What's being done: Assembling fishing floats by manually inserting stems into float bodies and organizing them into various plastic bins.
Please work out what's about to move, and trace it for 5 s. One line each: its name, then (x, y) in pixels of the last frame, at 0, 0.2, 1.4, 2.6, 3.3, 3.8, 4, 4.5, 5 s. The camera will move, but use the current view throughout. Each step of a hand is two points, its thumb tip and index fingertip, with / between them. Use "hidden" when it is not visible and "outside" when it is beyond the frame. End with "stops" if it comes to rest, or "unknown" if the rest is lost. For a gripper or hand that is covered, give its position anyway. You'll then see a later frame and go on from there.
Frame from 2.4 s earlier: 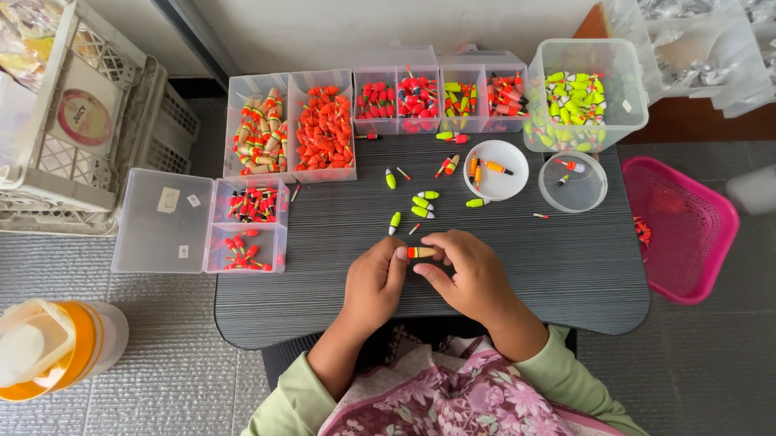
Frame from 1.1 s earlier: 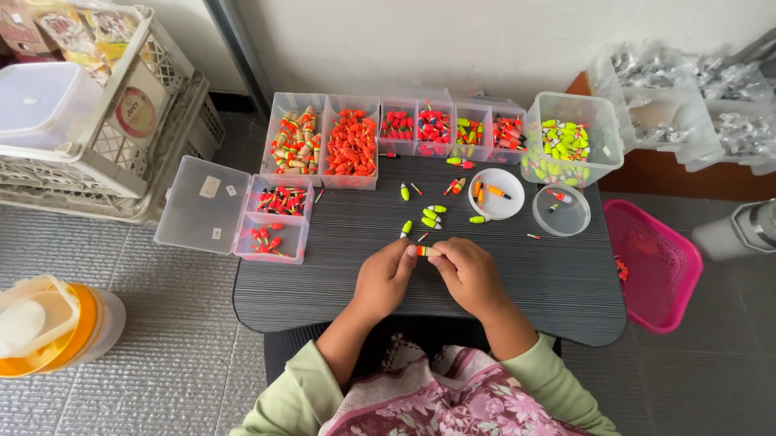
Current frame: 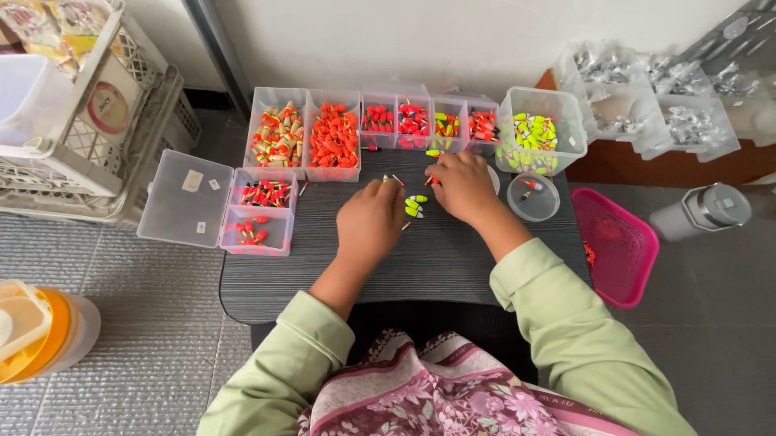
tan float with orange band: (430, 180) (427, 176) (409, 152) stops
right hand: (435, 186)/(431, 174) (422, 178)/(426, 175) (410, 189)/(411, 186) (413, 190)/(412, 192) (413, 188)/(414, 191) (415, 188)/(415, 193) (413, 192)/(410, 189) (415, 188)/(414, 193) (409, 192)/(409, 191)

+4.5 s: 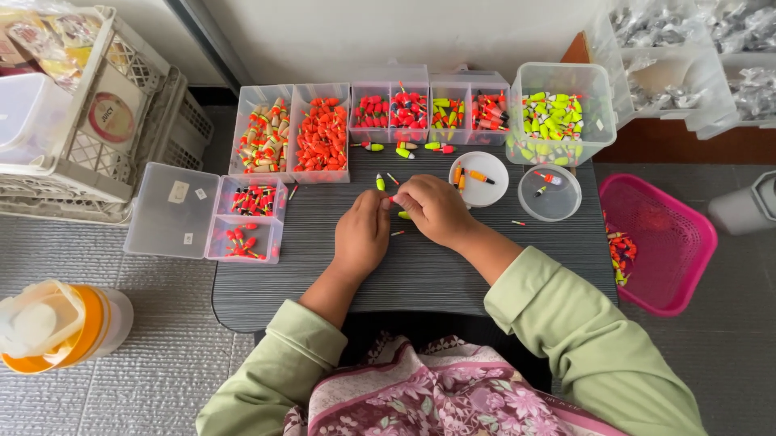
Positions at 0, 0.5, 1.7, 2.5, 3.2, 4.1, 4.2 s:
small red float with black end: (392, 200) (389, 199) (240, 204) hidden hidden hidden hidden
small red float with black end: (363, 145) (363, 145) hidden (390, 232) stops
left hand: (385, 200)/(386, 204) (380, 200)/(382, 203) (242, 194)/(238, 195) (365, 238)/(367, 235) (375, 235)/(378, 237) stops
right hand: (398, 194)/(399, 198) (391, 198)/(392, 197) (364, 159)/(368, 146) (384, 235)/(379, 228) (388, 229)/(390, 232) (391, 227)/(390, 228) (387, 231)/(384, 223)

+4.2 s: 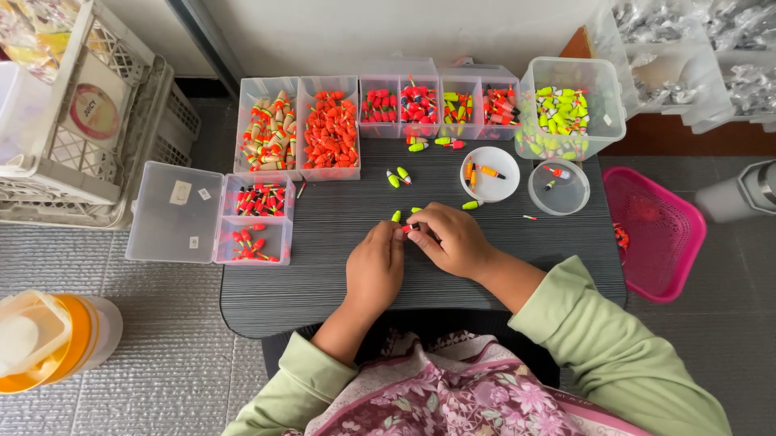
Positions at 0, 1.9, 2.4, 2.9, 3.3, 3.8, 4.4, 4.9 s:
small red float with black end: (409, 228) hidden hidden (410, 230) (428, 219) (410, 219) hidden hidden
right hand: (412, 231)/(409, 222) (411, 228)/(415, 227) (413, 227)/(410, 220) (416, 234)/(419, 231) (431, 216)/(431, 217) (430, 217)/(428, 217) (449, 161)/(457, 147) (461, 163)/(451, 156)

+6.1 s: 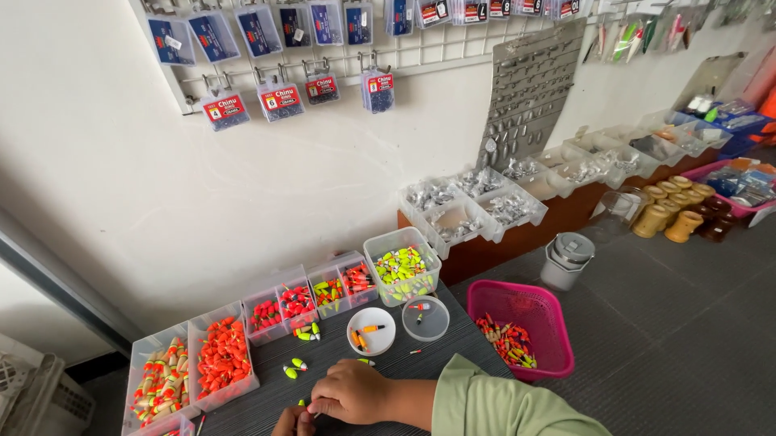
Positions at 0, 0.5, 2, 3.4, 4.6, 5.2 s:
left hand: (304, 410)/(315, 421) (301, 412)/(310, 417) (304, 414)/(311, 417) (308, 415)/(314, 420) (295, 418)/(299, 416) (245, 351)/(239, 340)
right hand: (309, 409)/(318, 403) (311, 419)/(306, 395) (313, 410)/(311, 402) (313, 413)/(323, 405) (314, 386)/(311, 391) (309, 389)/(313, 390)

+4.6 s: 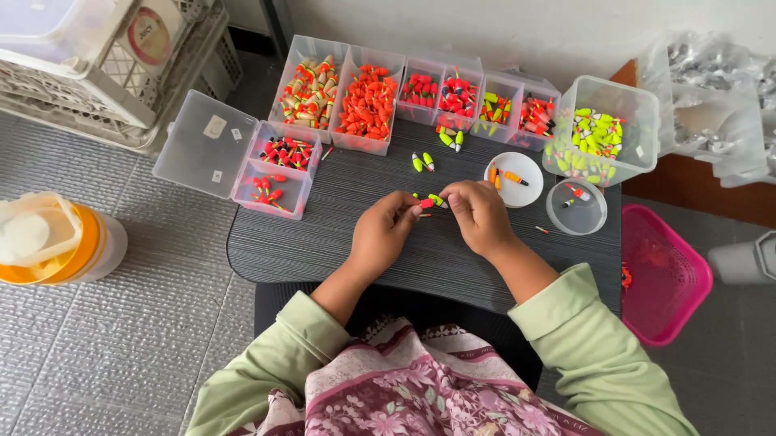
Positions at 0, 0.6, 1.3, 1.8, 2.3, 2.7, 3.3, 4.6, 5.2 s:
thin white and red float stem: (542, 229) (542, 229) (542, 229) (510, 225) (475, 221) (471, 211) hidden hidden hidden
pink plastic basket: (662, 272) (662, 272) (662, 272) (662, 272) (662, 272) (662, 272) (662, 272) outside (511, 114)
heap of mixed colourful floats: (626, 275) (626, 275) (626, 275) (626, 275) (626, 275) (626, 275) (626, 275) (760, 185) (507, 127)
left hand: (418, 206)/(420, 206) (407, 112)/(406, 95) (419, 185)/(408, 167) (399, 185)/(363, 157) (390, 177)/(352, 149) (391, 177)/(350, 152) (474, 212)/(455, 144) (487, 161)/(456, 140) (439, 166)/(427, 142)
right hand: (451, 192)/(441, 193) (446, 191)/(444, 194) (560, 187)/(555, 183) (547, 224)/(550, 231) (484, 213)/(479, 208) (461, 145)/(446, 131) (728, 267)/(764, 260) outside (582, 213)/(608, 167)

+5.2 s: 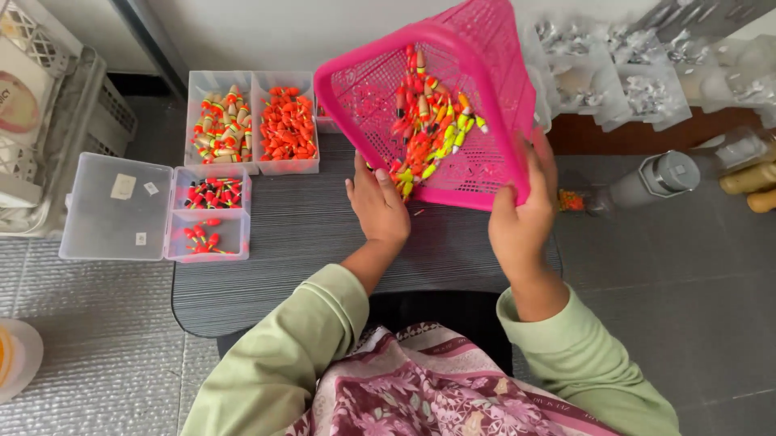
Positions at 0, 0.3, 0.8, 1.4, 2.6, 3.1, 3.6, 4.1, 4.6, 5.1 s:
pink plastic basket: (430, 109) (416, 113) (409, 129) (438, 136) (598, 192) (573, 195) stops
heap of mixed colourful floats: (429, 121) (404, 167) hidden hidden (382, 190) stops
small neon yellow float: hidden hidden hidden hidden hidden (481, 271) (468, 250) (462, 242) (381, 225) (390, 211)
left hand: (378, 171)/(359, 150) (380, 170)/(351, 154) (372, 177)/(351, 161) (332, 177)/(327, 162) (514, 284)/(522, 273) (485, 277)/(485, 271) (475, 255)/(474, 253) (465, 247)/(469, 241) (381, 231)/(384, 219) (388, 214)/(392, 206)
right hand: (513, 182)/(524, 138) (490, 190)/(486, 160) (473, 194)/(474, 184) (508, 175)/(535, 179) (592, 246)/(602, 244) (602, 250)/(599, 245) (553, 265)/(551, 260) (577, 278)/(577, 277) (551, 244)/(555, 238) (396, 208)/(402, 206)

